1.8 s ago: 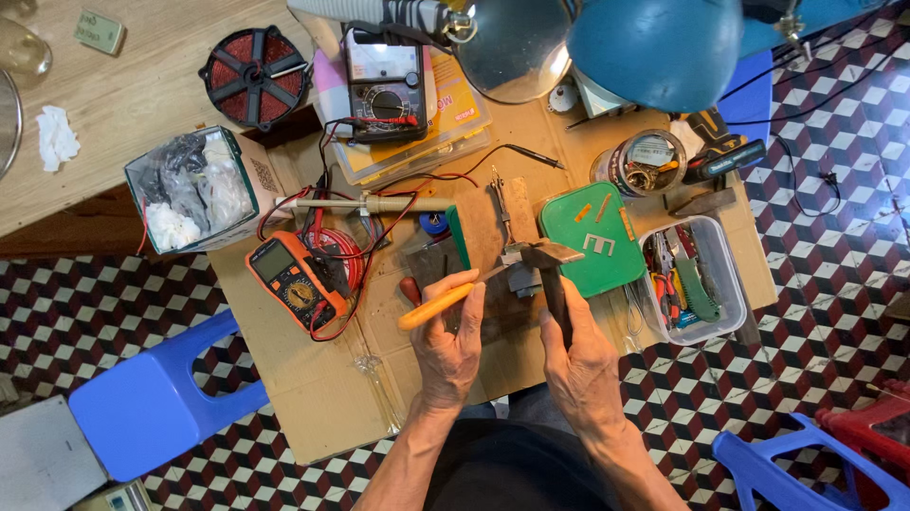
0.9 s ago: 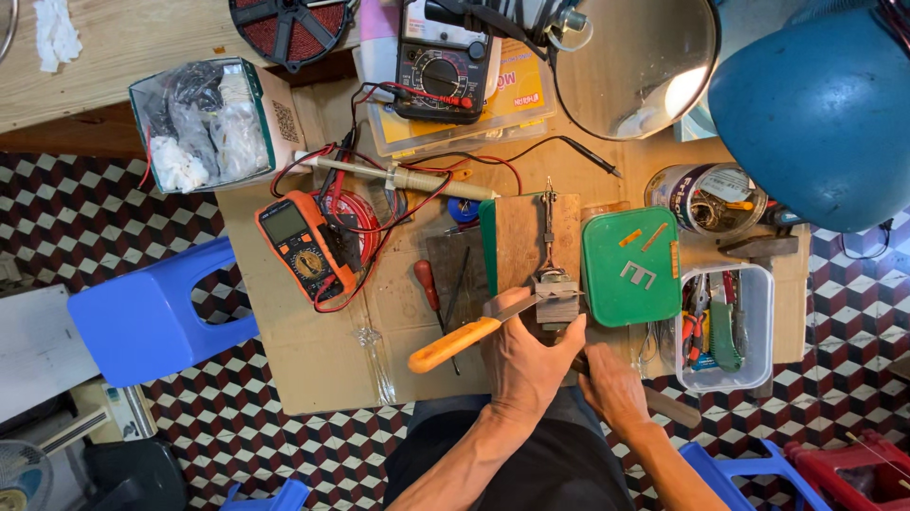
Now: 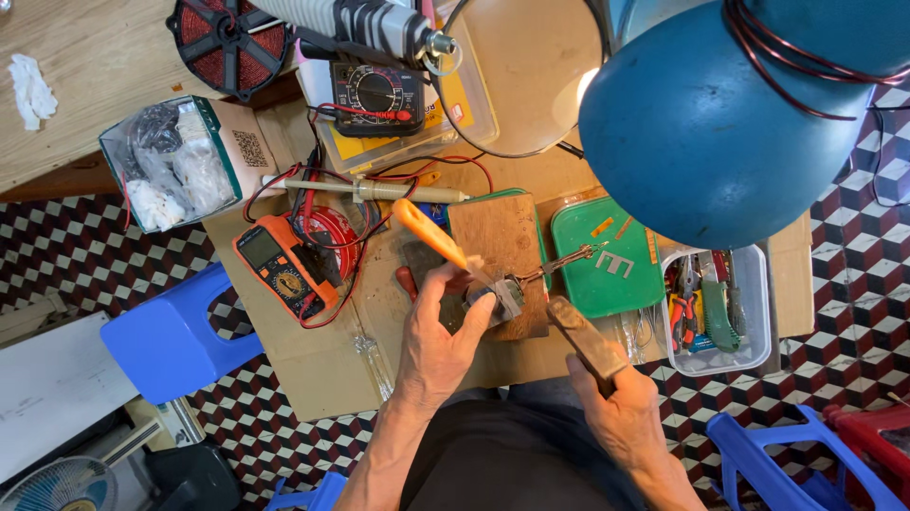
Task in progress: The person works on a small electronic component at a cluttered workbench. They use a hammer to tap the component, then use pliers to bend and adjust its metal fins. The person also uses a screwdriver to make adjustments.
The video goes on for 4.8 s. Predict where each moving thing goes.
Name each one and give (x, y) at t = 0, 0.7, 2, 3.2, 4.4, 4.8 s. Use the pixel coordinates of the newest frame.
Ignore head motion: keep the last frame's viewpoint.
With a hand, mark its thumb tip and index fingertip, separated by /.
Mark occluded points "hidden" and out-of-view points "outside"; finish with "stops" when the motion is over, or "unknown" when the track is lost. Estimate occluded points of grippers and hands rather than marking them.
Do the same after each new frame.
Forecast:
wooden-handled hammer: (597, 358) (572, 318) (553, 359) (533, 353) (519, 344) (521, 337)
orange-handled knife: (448, 251) (488, 332) (444, 241) (443, 250) (440, 222) (443, 210)
left hand: (488, 303)/(468, 265) (498, 324)/(467, 279) (461, 264)/(452, 234) (469, 274)/(464, 251) (465, 253)/(460, 226) (464, 218)/(480, 209)
right hand: (575, 364)/(577, 345) (545, 329)/(553, 314) (545, 365)/(549, 347) (529, 366)/(538, 343) stops

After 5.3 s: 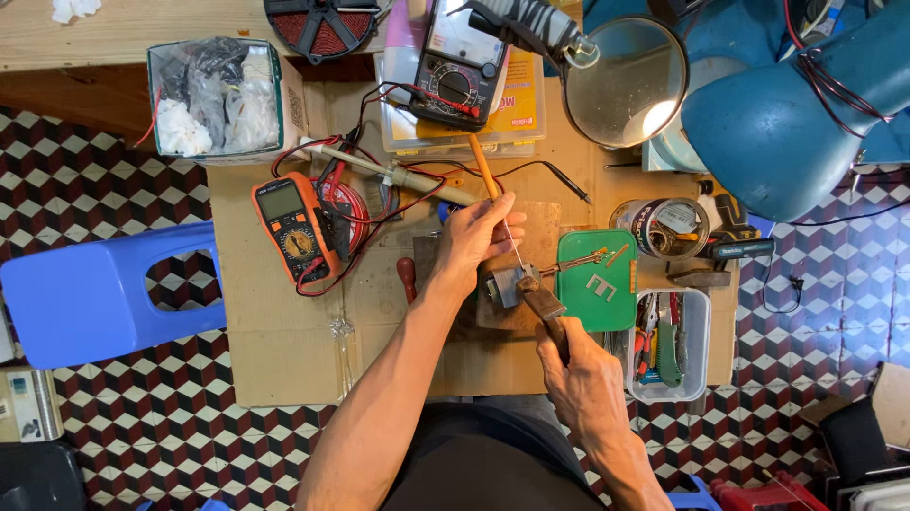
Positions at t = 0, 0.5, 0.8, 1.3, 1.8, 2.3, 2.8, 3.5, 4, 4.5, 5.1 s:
wooden-handled hammer: (550, 318) (572, 316) (616, 316) (596, 296) (581, 286) (580, 271) (604, 289) (585, 286) (610, 309) (591, 336) (573, 377)
orange-handled knife: (496, 199) (434, 199) (428, 272) (442, 275) stops
small transformer with metal fins and wire leads: (503, 285) (503, 285) (503, 285) (522, 282) stops
left hand: (507, 194)/(513, 207) (447, 220)/(444, 213) (433, 281)/(419, 269) (544, 300)/(520, 255) (539, 298)/(522, 261) (542, 297)/(524, 258) (543, 294)/(524, 258) (544, 297)/(523, 258) (535, 295)/(522, 256) (532, 297)/(523, 268) (533, 297)/(523, 269)
right hand: (545, 339)/(551, 323) (546, 342)/(553, 334) (576, 333)/(580, 355) (567, 330)/(574, 322) (553, 318)/(569, 297) (557, 307)/(567, 293) (576, 324)/(587, 310) (564, 325)/(575, 304) (587, 340)/(595, 335) (577, 353)/(590, 347) (563, 386)/(575, 377)

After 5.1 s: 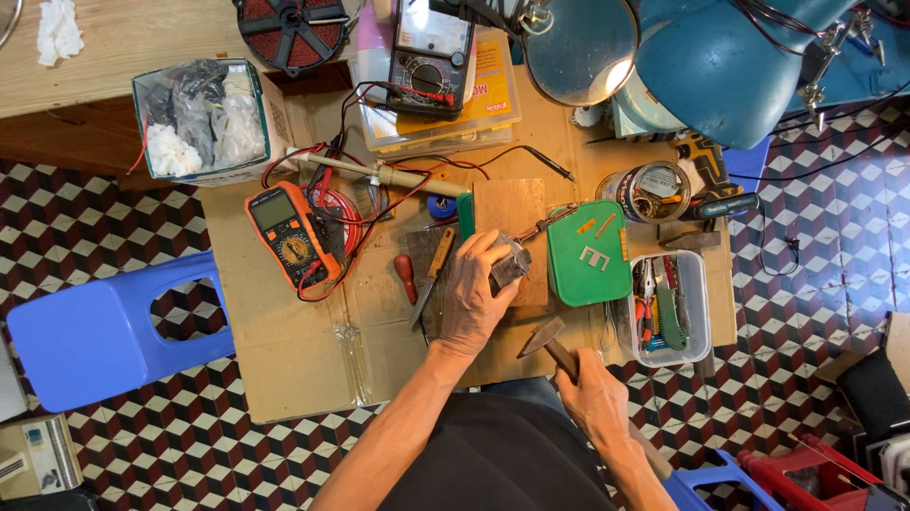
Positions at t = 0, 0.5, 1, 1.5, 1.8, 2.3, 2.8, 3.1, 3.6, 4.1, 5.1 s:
wooden-handled hammer: (573, 366) (578, 348) stops
left hand: (517, 278)/(503, 249) (516, 286)/(507, 252) (518, 291)/(514, 245) (518, 292)/(508, 240) (520, 291)/(508, 239) (520, 267)/(488, 228) (511, 258)/(487, 230) (505, 262)/(490, 232) (404, 302)/(392, 303) (415, 270)/(399, 245) (412, 263)/(395, 268)
right hand: (562, 371)/(573, 361) (542, 347)/(547, 327) (528, 287)/(536, 273) (529, 289)/(536, 277) (530, 290)/(536, 276) (531, 266)/(538, 260) (526, 256)/(531, 248) (517, 260)/(521, 250) (562, 347)/(572, 326) (527, 334)/(532, 316) (497, 393)/(501, 384)

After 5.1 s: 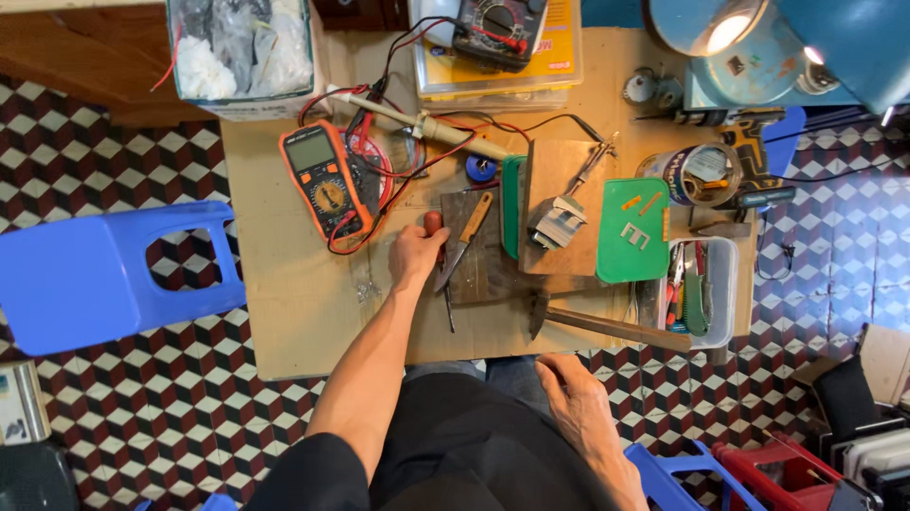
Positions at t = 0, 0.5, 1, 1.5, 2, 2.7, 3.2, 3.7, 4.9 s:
red-handled screwdriver: (439, 263) (430, 255) (561, 403) (512, 376) (546, 366) (590, 363) (606, 360) (619, 369) (575, 314)
red and black needle-nose pliers: (674, 284) (674, 284) (674, 284) (674, 284) (674, 284) (674, 284) (723, 303) (742, 309) (619, 281)
left hand: (447, 234)/(427, 239) (433, 249)/(419, 241) (520, 441)/(511, 392) (503, 347)/(518, 345) (538, 329)/(548, 326) (571, 348)/(568, 338) (585, 346)/(579, 332) (593, 361)/(586, 340) (556, 307)/(546, 293)
right hand: (543, 370)/(545, 362) (503, 360)/(491, 363) (544, 391)/(509, 374) (575, 373)/(546, 352) (672, 378)/(649, 366) (683, 290)/(685, 289) (733, 301)/(733, 291) (756, 317)/(745, 284) (610, 297)/(627, 260)

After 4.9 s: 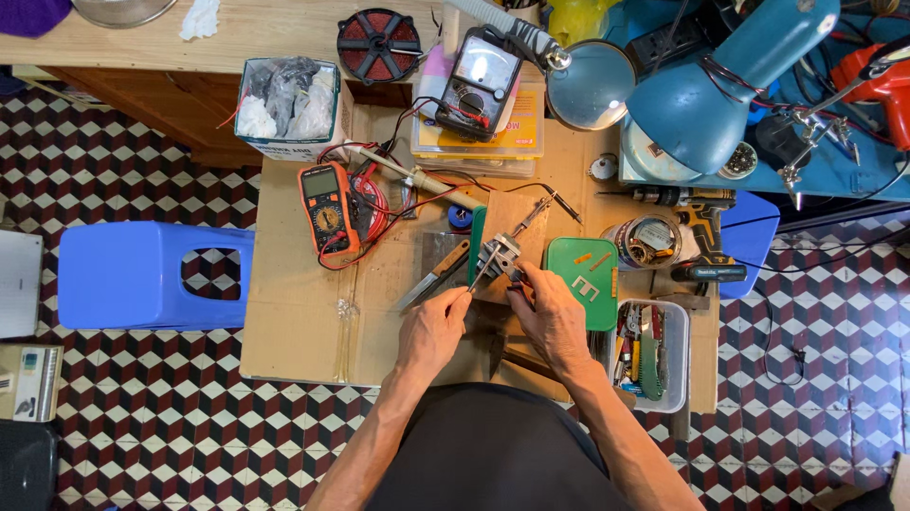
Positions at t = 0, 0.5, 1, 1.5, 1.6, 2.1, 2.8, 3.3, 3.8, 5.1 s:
small transformer with metal fins and wire leads: (499, 255) (499, 255) (499, 255) (499, 255) (499, 255) (499, 255) (499, 255) (499, 255) (507, 264) (488, 281)
red-handled screwdriver: (469, 291) (468, 291) (468, 289) (468, 289) (468, 289) (468, 288) (467, 287) (384, 310) (388, 292) (388, 292)
red and black needle-nose pliers: (522, 285) (518, 281) (517, 280) (516, 279) (515, 280) (514, 280) (513, 280) (520, 304) (532, 381) (553, 272)
left hand: (466, 296)/(466, 291) (467, 294)/(470, 289) (467, 295)/(467, 284) (466, 298)/(465, 285) (467, 298)/(465, 284) (467, 300)/(465, 284) (466, 301)/(465, 284) (383, 312)/(379, 317) (481, 277)/(474, 231) (493, 311)/(469, 247)
right hand: (511, 295)/(524, 264) (508, 292)/(528, 260) (507, 292)/(521, 259) (504, 293)/(520, 259) (504, 292)/(520, 259) (504, 293)/(520, 260) (502, 293)/(518, 260) (521, 326)/(529, 311) (524, 391)/(515, 384) (538, 276)/(531, 273)

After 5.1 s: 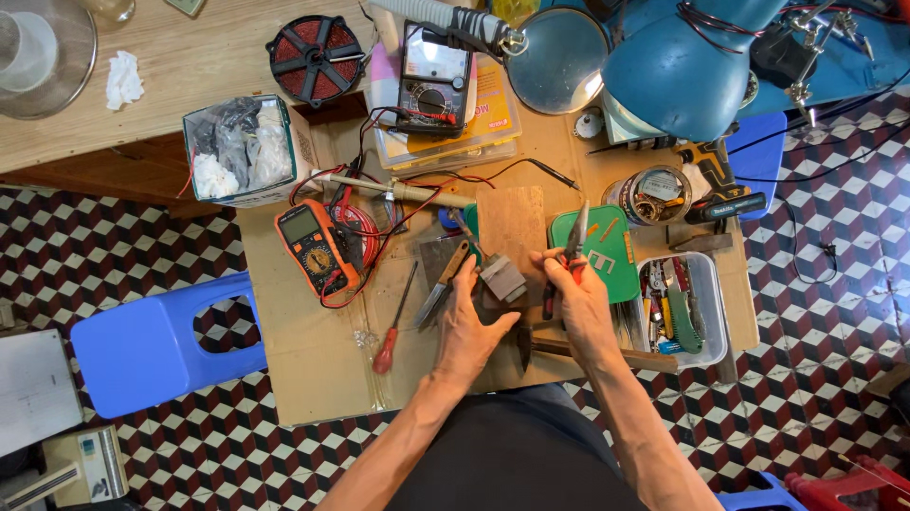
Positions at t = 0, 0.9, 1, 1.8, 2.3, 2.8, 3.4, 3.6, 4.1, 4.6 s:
small transformer with metal fins and wire leads: (502, 278) (537, 250) (535, 247) (532, 250) stops
red and black needle-nose pliers: (569, 258) (552, 323) (546, 322) (544, 314) (537, 316) stops
left hand: (516, 313)/(474, 255) (531, 270)/(526, 236) (530, 271)/(524, 234) (528, 269)/(518, 236) (527, 268)/(517, 235) (525, 268)/(514, 236) (514, 275)/(516, 229) (522, 260)/(522, 232) stops
right hand: (553, 263)/(544, 259) (548, 332)/(530, 344) (548, 335)/(528, 336) (541, 315)/(522, 326) (534, 315)/(516, 327) (534, 317)/(516, 329) (532, 322)/(516, 329) (532, 318)/(514, 328) (526, 321)/(525, 340) (531, 325)/(525, 341)

